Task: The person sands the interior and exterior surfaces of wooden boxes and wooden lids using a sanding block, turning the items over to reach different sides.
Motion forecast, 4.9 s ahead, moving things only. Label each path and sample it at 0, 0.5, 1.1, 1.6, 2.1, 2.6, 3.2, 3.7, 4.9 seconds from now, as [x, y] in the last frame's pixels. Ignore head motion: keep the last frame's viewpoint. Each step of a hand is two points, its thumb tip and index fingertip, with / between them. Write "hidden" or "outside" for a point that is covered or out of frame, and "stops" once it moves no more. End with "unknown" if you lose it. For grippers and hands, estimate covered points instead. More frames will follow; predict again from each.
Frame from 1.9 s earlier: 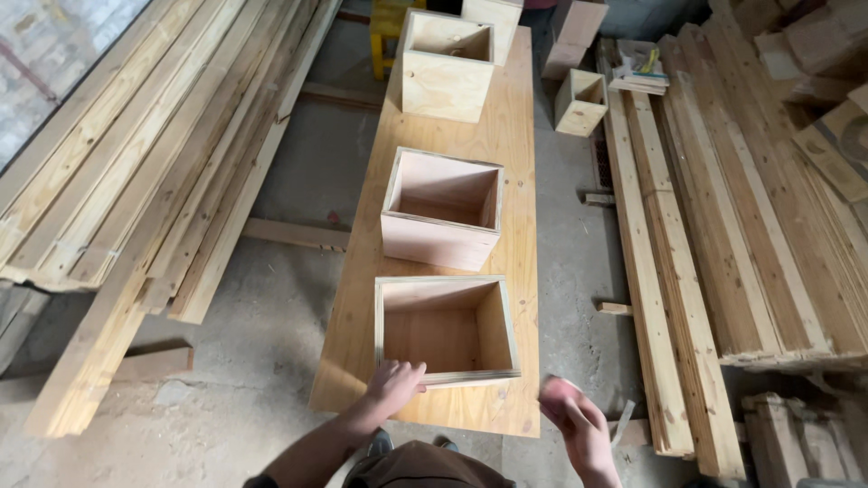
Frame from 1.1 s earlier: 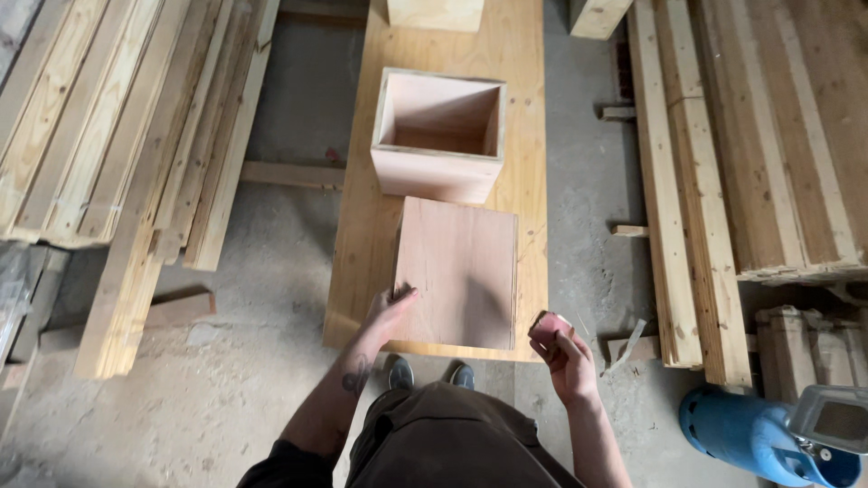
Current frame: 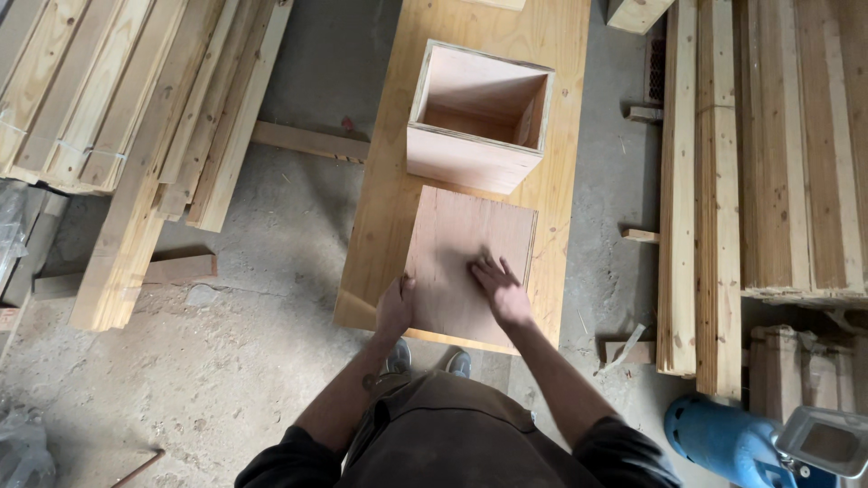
small reddish sanding block: [481, 266] [487, 233] [449, 199] [456, 201] [463, 220] [439, 235] [448, 291] [475, 261] [443, 265]
left hand: [413, 277]/[410, 285] [411, 280]/[410, 291] [405, 279]/[410, 294] [402, 283]/[409, 297] [400, 287]/[405, 303] [388, 280]/[417, 295] [389, 284]/[412, 294] [396, 286]/[417, 297] [388, 265]/[412, 271]
right hand: [477, 283]/[467, 271] [486, 250]/[474, 229] [452, 215]/[438, 197] [458, 212]/[447, 197] [462, 232]/[454, 218] [441, 248]/[432, 232] [441, 298]/[428, 287] [453, 280]/[444, 268] [453, 293]/[440, 283]

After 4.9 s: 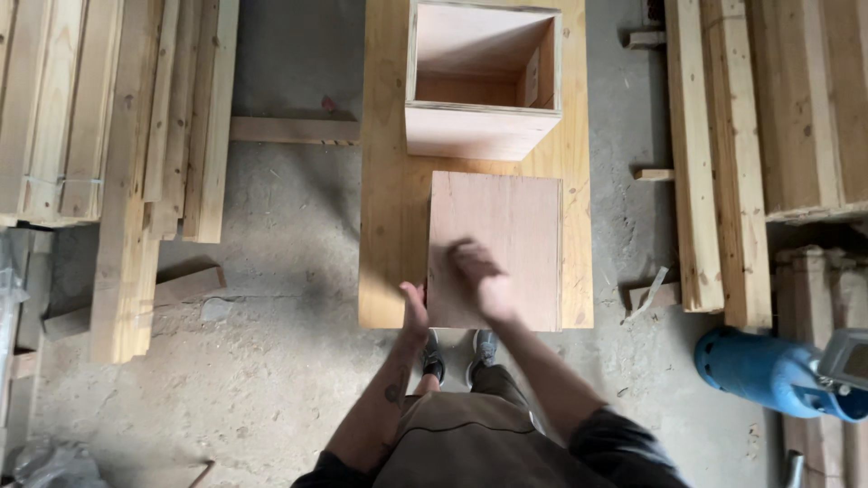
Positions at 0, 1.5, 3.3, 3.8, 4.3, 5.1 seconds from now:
small reddish sanding block: [464, 253] [480, 260] [467, 266] [445, 313] [483, 276] [449, 226]
left hand: [406, 267]/[430, 264] [434, 270]/[444, 274] [414, 262]/[445, 277] [425, 266]/[441, 279] [435, 269]/[447, 285] [431, 270]/[442, 289]
right hand: [479, 284]/[462, 273] [479, 276]/[469, 266] [464, 297]/[450, 286] [447, 315]/[439, 300] [479, 280]/[464, 270] [452, 226]/[434, 216]

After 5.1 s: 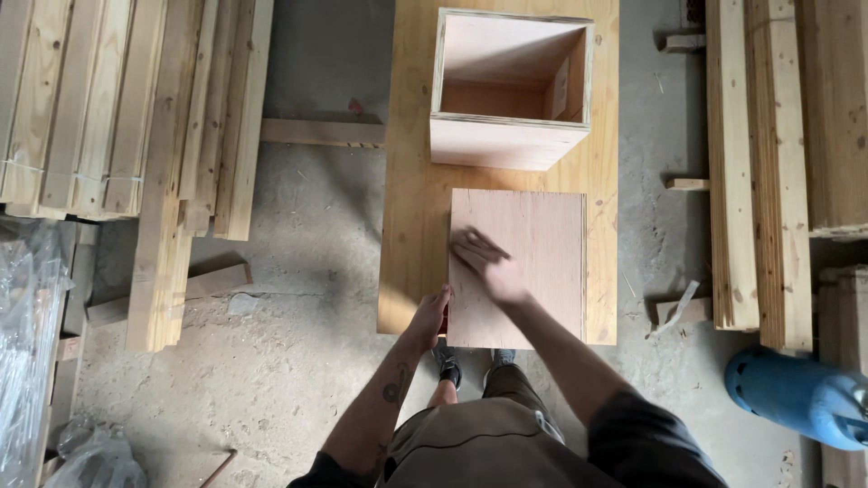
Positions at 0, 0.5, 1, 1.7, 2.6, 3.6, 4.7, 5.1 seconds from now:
small reddish sanding block: [467, 241] [492, 241] [497, 255] [464, 308] [493, 325] [560, 272] [462, 211] [512, 202]
left hand: [448, 284]/[458, 303] [447, 285]/[448, 310] [448, 278]/[453, 301] [421, 271]/[472, 287] [454, 280]/[456, 300] [450, 280]/[452, 293] [449, 290]/[454, 301] [446, 290]/[452, 304]
right hand: [470, 241]/[452, 231] [487, 245]/[472, 234] [494, 245]/[474, 232] [471, 306]/[457, 295] [491, 340]/[484, 321] [555, 293]/[544, 275] [469, 214]/[473, 209] [520, 217]/[505, 201]

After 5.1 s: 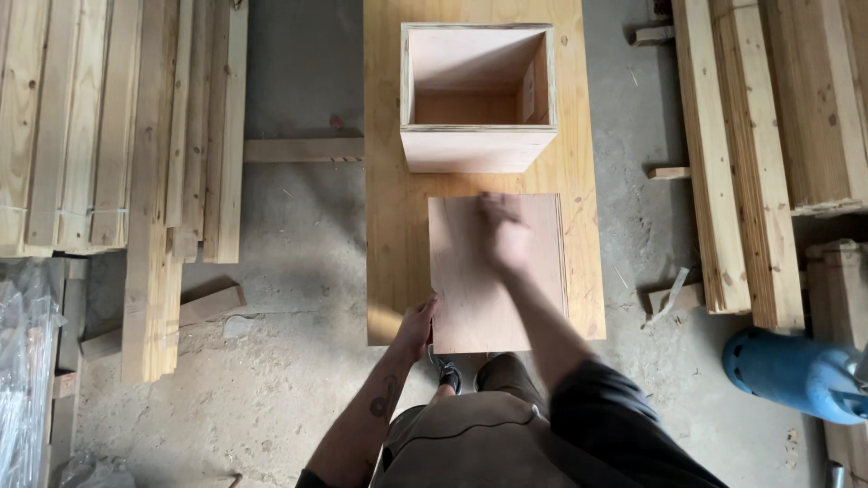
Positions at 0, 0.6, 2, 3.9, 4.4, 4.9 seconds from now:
small reddish sanding block: [492, 205] [544, 198] [443, 257] [545, 301] [484, 287] [466, 265]
left hand: [434, 296]/[441, 309] [433, 297]/[438, 313] [384, 291]/[434, 289] [421, 291]/[422, 293] [409, 289]/[432, 292] [392, 293]/[421, 301]
right hand: [500, 219]/[485, 204] [546, 216]/[536, 199] [447, 275]/[437, 255] [534, 320]/[530, 301] [507, 291]/[498, 276] [458, 289]/[445, 277]

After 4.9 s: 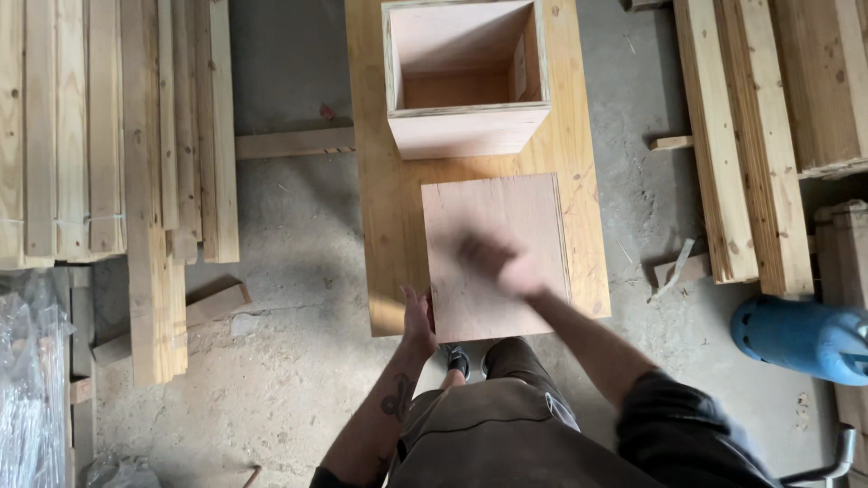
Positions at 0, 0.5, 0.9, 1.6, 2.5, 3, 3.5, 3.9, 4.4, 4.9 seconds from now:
open plywood box: [496, 256] [495, 258] [499, 260] [500, 257] [500, 257] [500, 257] [504, 256] [520, 252] [516, 243] [502, 262]
small reddish sanding block: [473, 248] [468, 188] [515, 209] [565, 323] [599, 333] [588, 301] [572, 301] [594, 297] [556, 326] [636, 305]
left hand: [400, 281]/[430, 287] [421, 278]/[433, 286] [437, 280]/[447, 285] [448, 290]/[434, 278] [595, 341]/[586, 340] [473, 313]/[466, 297] [469, 257]/[448, 249] [504, 264]/[490, 247] [548, 270]/[543, 256] [503, 325]/[518, 313]
right hand: [467, 273]/[453, 261] [484, 200]/[457, 194] [517, 215]/[503, 209] [572, 330]/[575, 345] [597, 340]/[590, 327] [589, 301]/[590, 306] [565, 304]/[566, 295] [589, 303]/[591, 292] [557, 326]/[548, 321] [637, 302]/[626, 301]

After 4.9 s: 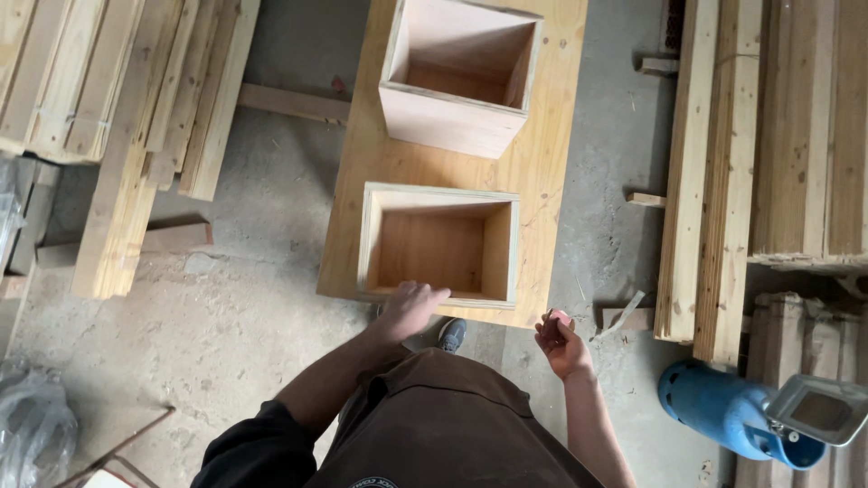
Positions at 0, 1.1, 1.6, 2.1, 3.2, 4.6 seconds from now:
open plywood box: [439, 245] [433, 246] [433, 265] [434, 266] [436, 240] [441, 215]
small reddish sanding block: [556, 321] [491, 262] [484, 292] [486, 296] [492, 255] [513, 267]
left hand: [427, 305]/[445, 298] [371, 258]/[364, 230] [363, 289]/[359, 278] [364, 290]/[357, 259] [375, 252]/[367, 238] [379, 212]/[365, 205]
right hand: [557, 318]/[548, 316] [488, 260]/[488, 263] [483, 286]/[483, 293] [483, 292]/[484, 294] [487, 259]/[494, 255] [521, 256]/[516, 260]

